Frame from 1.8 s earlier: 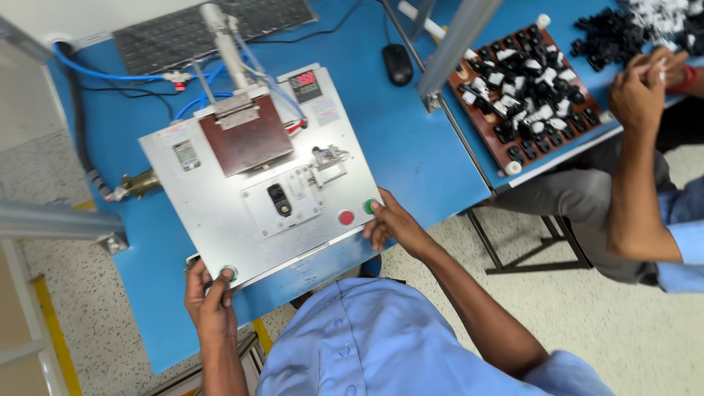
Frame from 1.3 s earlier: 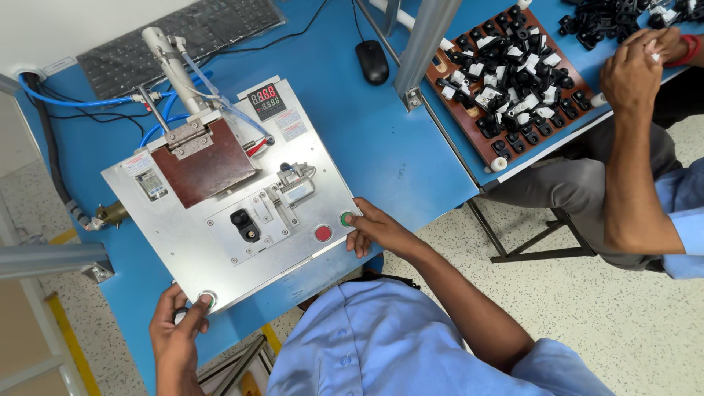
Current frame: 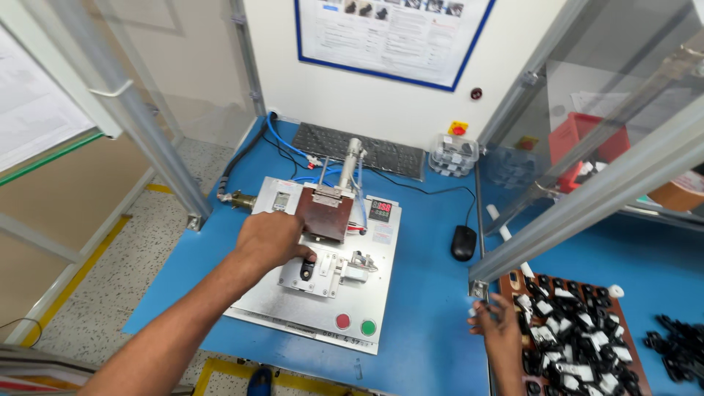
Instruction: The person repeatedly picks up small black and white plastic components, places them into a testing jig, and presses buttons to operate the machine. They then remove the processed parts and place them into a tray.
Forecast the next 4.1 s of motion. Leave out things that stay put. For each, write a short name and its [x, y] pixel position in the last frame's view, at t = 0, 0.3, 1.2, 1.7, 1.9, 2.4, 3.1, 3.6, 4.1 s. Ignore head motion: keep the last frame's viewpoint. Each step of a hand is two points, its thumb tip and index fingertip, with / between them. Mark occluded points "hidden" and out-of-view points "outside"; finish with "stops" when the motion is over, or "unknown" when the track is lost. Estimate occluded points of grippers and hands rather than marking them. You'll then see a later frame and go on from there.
black and white plastic component: [307, 268] [307, 268] [307, 268] [307, 268] [307, 268] [307, 268] [316, 256] [296, 275] [259, 282]
black and white plastic component: [477, 314] [444, 303] [381, 325] [380, 320] [382, 312] [378, 307] [390, 309] [378, 289] [303, 256]
black and white plastic component: hidden hidden [215, 289] [219, 276] [217, 275] [247, 268] [233, 279] [219, 290] [186, 295]
left hand: [313, 262]/[289, 243] [314, 263]/[294, 242] [233, 289]/[232, 276] [235, 289]/[233, 276] [236, 285]/[233, 271] [273, 274]/[266, 255] [294, 259]/[289, 241] [262, 285]/[250, 258] [228, 292]/[206, 275]
right hand: [477, 305]/[487, 298] [448, 301]/[450, 288] [363, 321]/[377, 311] [362, 320]/[381, 308] [362, 317]/[382, 306] [343, 313]/[391, 296] [375, 310]/[400, 294] [384, 293]/[390, 278] [311, 255]/[309, 239]

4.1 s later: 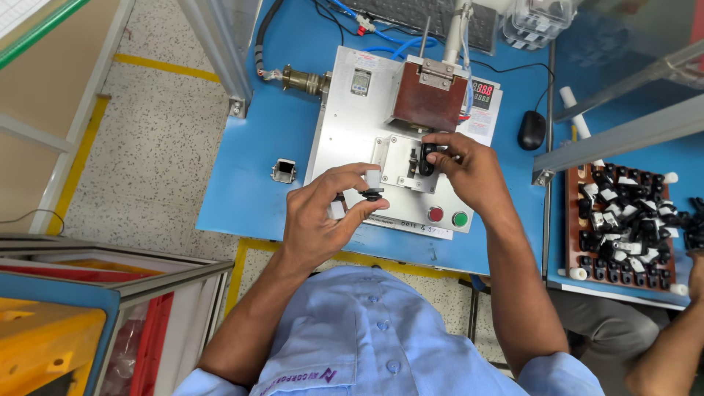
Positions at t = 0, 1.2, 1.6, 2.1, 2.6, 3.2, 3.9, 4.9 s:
black and white plastic component: [373, 186] [305, 190] [300, 210] hidden hidden hidden hidden hidden
black and white plastic component: [427, 158] [413, 160] [404, 155] [411, 157] stops
left hand: [383, 203]/[361, 184] [324, 184]/[305, 181] [324, 201]/[291, 188] unknown
right hand: [430, 157]/[426, 137] [421, 156]/[432, 152] [411, 156]/[425, 148] [444, 181]/[459, 182] [460, 220]/[460, 216] [456, 217]/[446, 213] [443, 214]/[442, 209] [433, 214]/[436, 211]

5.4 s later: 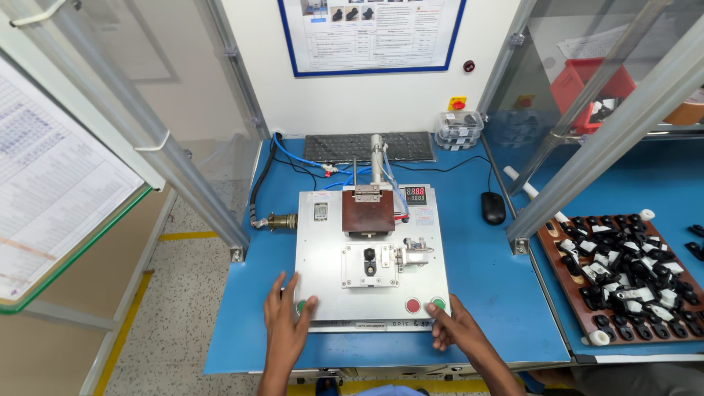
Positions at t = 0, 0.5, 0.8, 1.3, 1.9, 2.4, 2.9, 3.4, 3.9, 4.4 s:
black and white plastic component: [370, 262] [370, 262] [370, 262] [370, 262] [370, 253] [301, 274] [328, 314] [352, 351] [342, 331] [329, 306]
black and white plastic component: hidden hidden hidden [576, 250] [394, 250] [381, 265] [374, 254] [372, 260] stops
left hand: [317, 295]/[300, 274] [305, 310]/[294, 283] [305, 305]/[294, 281] [309, 302]/[297, 277] [368, 249]/[357, 232] [301, 279]/[295, 265] [399, 336]/[409, 303] [354, 363]/[354, 315] [307, 345]/[303, 303] [329, 318]/[321, 306]
right hand: [430, 304]/[433, 304] [444, 308]/[438, 299] [442, 303]/[438, 294] [568, 262]/[575, 251] [400, 249]/[393, 234] [383, 263]/[381, 245] [376, 248]/[371, 238] [377, 262]/[387, 247] [373, 262]/[386, 250] [376, 266]/[389, 252]

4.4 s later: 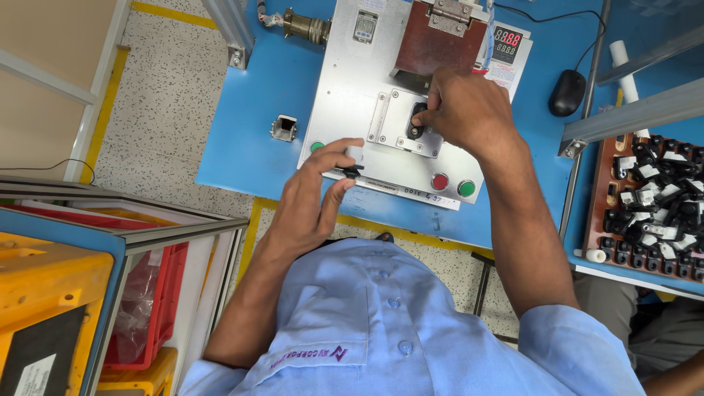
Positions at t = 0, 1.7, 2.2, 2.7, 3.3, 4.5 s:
right hand: [414, 123]/[438, 110] [456, 194]/[476, 174] [475, 181]/[466, 176] [463, 168]/[454, 160] [593, 191]/[598, 179] [667, 169]/[689, 149]

